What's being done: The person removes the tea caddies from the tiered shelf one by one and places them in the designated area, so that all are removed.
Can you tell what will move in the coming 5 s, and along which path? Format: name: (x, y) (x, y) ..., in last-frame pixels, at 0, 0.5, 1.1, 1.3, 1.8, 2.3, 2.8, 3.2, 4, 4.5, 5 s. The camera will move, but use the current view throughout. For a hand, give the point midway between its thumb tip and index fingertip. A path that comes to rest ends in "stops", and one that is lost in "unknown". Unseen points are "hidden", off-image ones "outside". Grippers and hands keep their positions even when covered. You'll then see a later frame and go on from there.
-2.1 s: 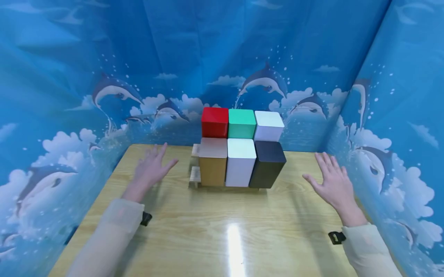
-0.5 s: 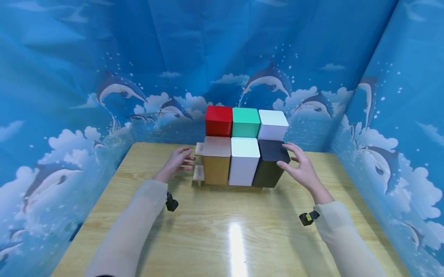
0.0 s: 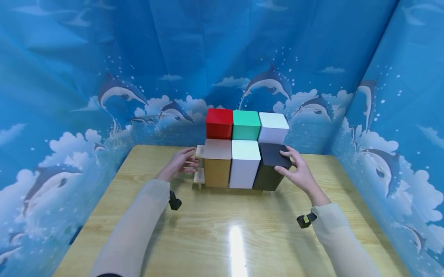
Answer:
black tea caddy: (272, 166) (273, 170) (277, 183) (273, 185) (256, 190) (238, 195) (222, 197) (213, 199) (202, 200) stops
right hand: (278, 160) (280, 167) (286, 177) (282, 180) (265, 187) (244, 191) (226, 193) (216, 195) (205, 197) (204, 197) (216, 192)

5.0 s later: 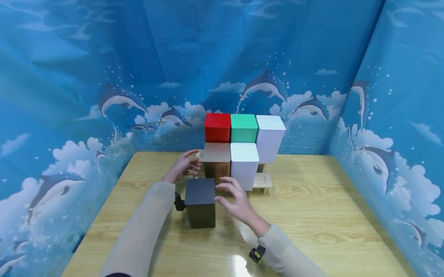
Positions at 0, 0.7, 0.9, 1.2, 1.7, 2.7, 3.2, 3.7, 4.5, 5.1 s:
white tea caddy: (244, 166) (244, 166) (244, 166) (244, 166) (244, 166) (242, 166) (242, 170) (243, 171) (244, 180) (240, 191)
right hand: (216, 194) (251, 176) (257, 170) (261, 164) (257, 157) (252, 159) (253, 167) (254, 171) (255, 179) (252, 188)

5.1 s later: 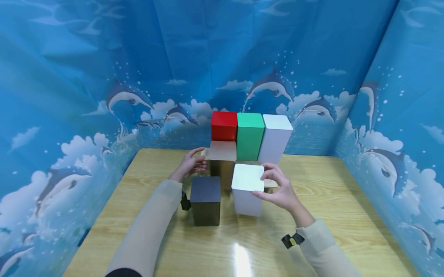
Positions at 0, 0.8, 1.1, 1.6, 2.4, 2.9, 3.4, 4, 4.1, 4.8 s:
white tea caddy: (248, 190) (239, 200) (238, 200) stops
right hand: (258, 187) (249, 195) (249, 197) (248, 196) (246, 196) (247, 177) (240, 160) (232, 153) (230, 153) (223, 158)

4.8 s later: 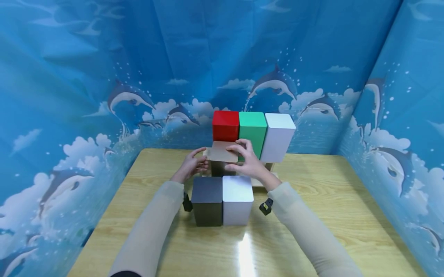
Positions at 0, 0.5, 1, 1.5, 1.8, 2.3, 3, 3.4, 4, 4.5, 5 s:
gold tea caddy: (224, 162) (224, 163) (225, 162) (233, 162) (238, 163) (249, 165) (265, 172) (270, 180) (272, 192) (269, 200) (267, 204)
right hand: (225, 158) (225, 159) (227, 159) (236, 158) (242, 159) (252, 160) (270, 166) (274, 173) (279, 186) (275, 194) (274, 198)

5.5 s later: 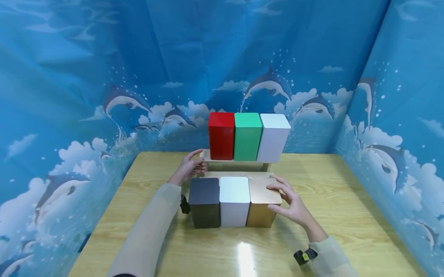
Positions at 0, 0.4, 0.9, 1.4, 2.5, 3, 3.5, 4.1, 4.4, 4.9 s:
right hand: (268, 197) (272, 194) (277, 192) (279, 191) (284, 190) (286, 186) (286, 180) (290, 167) (299, 147) (292, 130)

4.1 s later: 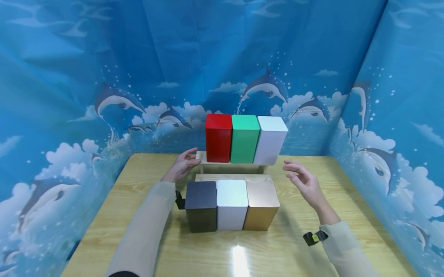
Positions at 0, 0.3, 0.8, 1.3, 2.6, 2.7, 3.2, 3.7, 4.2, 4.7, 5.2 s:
white tea caddy: (271, 140) (271, 140) (271, 140) (271, 140) (272, 141) (273, 142) (279, 146) (284, 154) (292, 163) (299, 173) (300, 188)
right hand: (288, 170) (297, 150) (290, 133) (282, 124) (275, 127) (276, 128) (284, 134) (287, 145) (296, 156) (305, 167) (306, 180)

